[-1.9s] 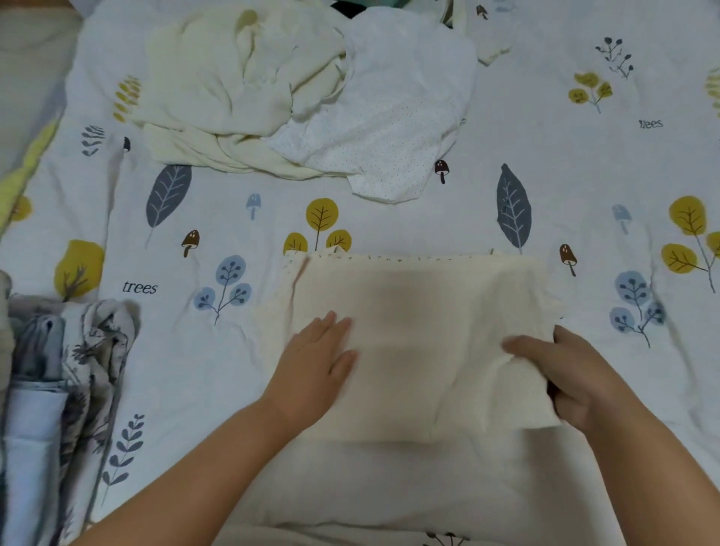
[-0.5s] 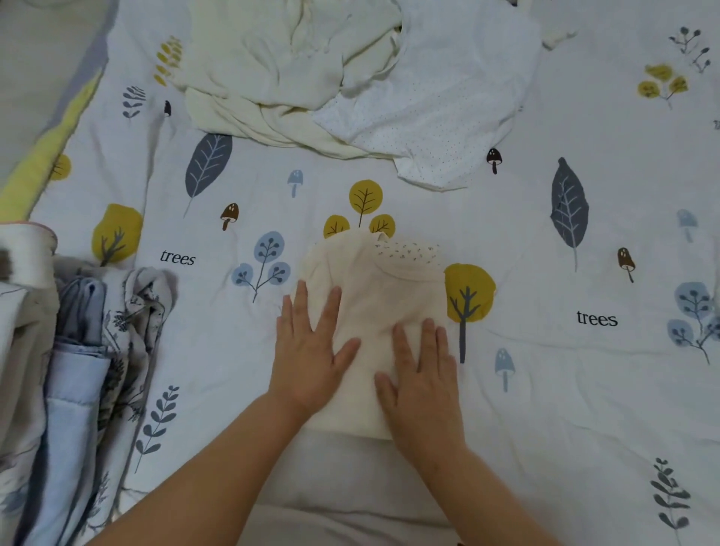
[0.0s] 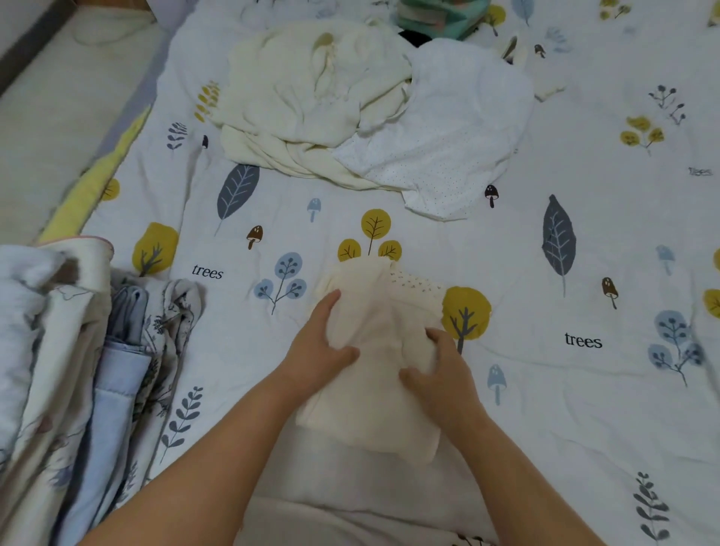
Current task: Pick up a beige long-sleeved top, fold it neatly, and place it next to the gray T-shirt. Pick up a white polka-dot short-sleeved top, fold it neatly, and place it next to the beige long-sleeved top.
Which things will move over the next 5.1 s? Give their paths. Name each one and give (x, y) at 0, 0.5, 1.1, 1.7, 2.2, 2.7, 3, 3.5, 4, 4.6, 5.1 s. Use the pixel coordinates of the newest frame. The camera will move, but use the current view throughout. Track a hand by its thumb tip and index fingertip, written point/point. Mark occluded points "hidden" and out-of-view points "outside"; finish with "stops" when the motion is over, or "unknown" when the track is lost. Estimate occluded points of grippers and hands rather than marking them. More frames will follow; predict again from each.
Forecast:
beige long-sleeved top with dotted trim: (377, 358) (360, 413) hidden outside outside outside outside outside stops
white polka-dot short-sleeved top: (456, 126) (456, 126) (456, 126) (456, 126) (456, 126) (456, 126) (456, 126) (456, 126) (456, 126) (456, 126) (447, 144)
left hand: (357, 346)/(339, 287) (307, 365)/(264, 222) unknown
right hand: (401, 369)/(419, 326) (442, 398)/(467, 293) unknown

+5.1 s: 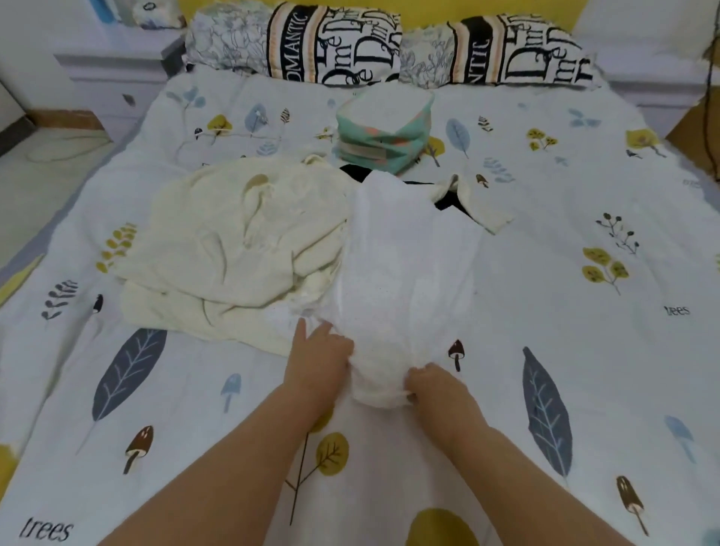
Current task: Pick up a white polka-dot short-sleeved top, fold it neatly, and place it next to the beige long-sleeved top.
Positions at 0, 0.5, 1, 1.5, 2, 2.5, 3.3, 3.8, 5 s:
white polka-dot short-sleeved top: (399, 287) (419, 388) hidden hidden hidden hidden hidden hidden outside
left hand: (338, 352)/(350, 347) (321, 452)/(291, 409) unknown
right hand: (424, 390)/(413, 401) (490, 450)/(491, 443) unknown

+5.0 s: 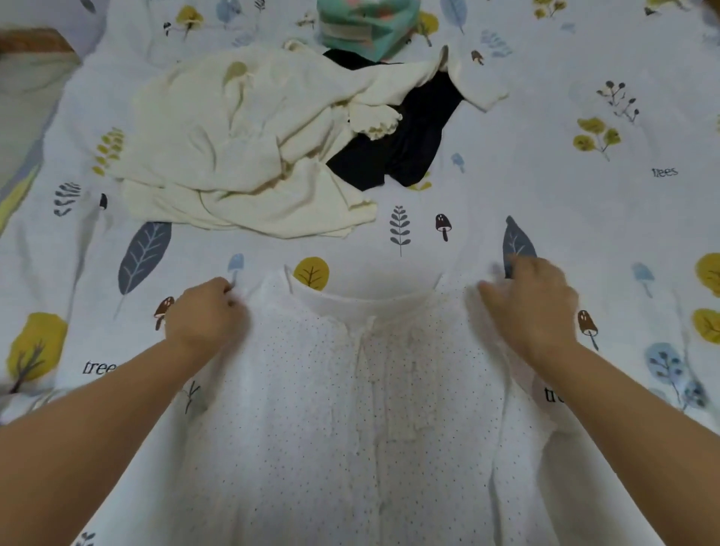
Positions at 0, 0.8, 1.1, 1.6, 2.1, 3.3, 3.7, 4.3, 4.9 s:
white polka-dot short-sleeved top: (366, 422) (372, 419) (367, 420) (356, 427) (364, 431) outside outside (389, 539) (389, 373)
left hand: (231, 298)/(228, 303) (286, 333)/(280, 298) (218, 315)/(197, 286) (201, 292)/(195, 294) (301, 358)/(286, 313) outside outside outside (258, 286)/(288, 283)
right hand: (487, 282)/(501, 275) (543, 313)/(555, 293) (536, 302)/(529, 295) (439, 354)/(446, 314) (438, 367)/(458, 318) outside outside outside (530, 311)/(498, 315)

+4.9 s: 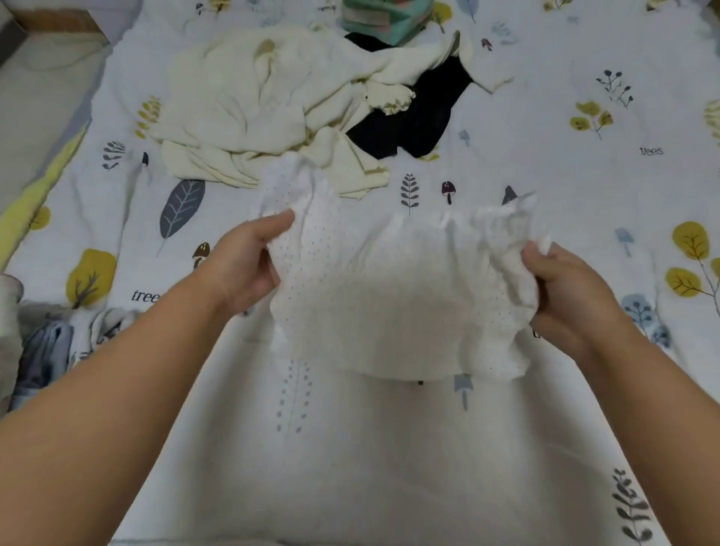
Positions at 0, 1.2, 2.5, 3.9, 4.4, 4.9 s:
white polka-dot short-sleeved top: (399, 293) (393, 354) (307, 346) hidden outside outside
left hand: (293, 218)/(318, 217) (282, 372)/(264, 335) (280, 326)/(254, 311) unknown
right hand: (519, 244)/(491, 243) (493, 368)/(503, 369) (364, 352)/(367, 320) unknown

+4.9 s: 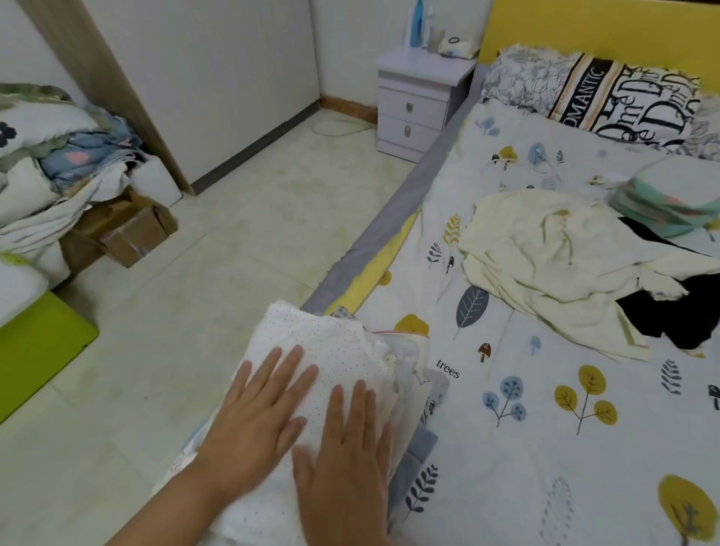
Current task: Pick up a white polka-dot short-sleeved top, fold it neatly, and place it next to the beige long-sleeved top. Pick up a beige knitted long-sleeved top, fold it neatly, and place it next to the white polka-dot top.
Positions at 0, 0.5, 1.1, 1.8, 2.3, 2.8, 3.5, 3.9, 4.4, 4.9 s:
white polka-dot short-sleeved top: (306, 422) (310, 430) (328, 363) stops
beige knitted long-sleeved collared top: (560, 245) (560, 245) (560, 245) (560, 245) (582, 257) (674, 324) outside hidden hidden hidden
left hand: (302, 406)/(307, 371) (315, 387)/(324, 348) (559, 382)/(563, 368) (549, 313)/(556, 280) (573, 291)/(569, 289) (690, 338)/outside outside unknown
right hand: (281, 483)/(337, 404) (311, 507)/(332, 456) (648, 450)/(620, 427) (610, 343)/(616, 309) (612, 349)/(621, 325) (703, 332)/(682, 321) unknown

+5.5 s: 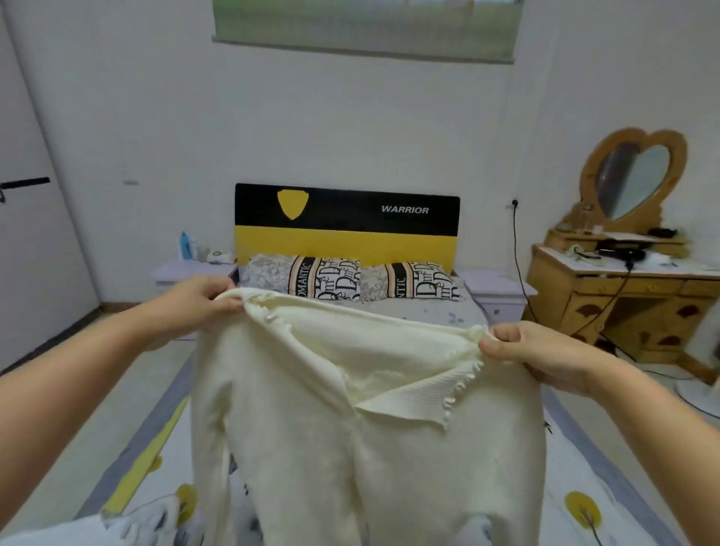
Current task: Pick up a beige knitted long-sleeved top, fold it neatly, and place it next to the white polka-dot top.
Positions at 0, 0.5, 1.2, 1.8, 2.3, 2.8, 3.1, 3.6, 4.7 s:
beige knitted long-sleeved collared top: (366, 433) (350, 446) (382, 522) (371, 517) (368, 540) (366, 530) (365, 535) (361, 541) outside
left hand: (245, 303)/(236, 314) (214, 301)/(203, 304) (306, 467)/(300, 472) (317, 435)/(314, 440) (351, 482)/(354, 467) (318, 499)/(320, 497) (330, 512)/(329, 490) (278, 535)/(272, 543) (319, 543)/(314, 541)
right hand: (468, 349)/(477, 366) (530, 340)/(526, 342) (459, 481)/(466, 484) (418, 436)/(418, 438) (383, 504)/(382, 490) (349, 528)/(344, 522) (337, 543)/(339, 511) (348, 536)/(343, 527) outside

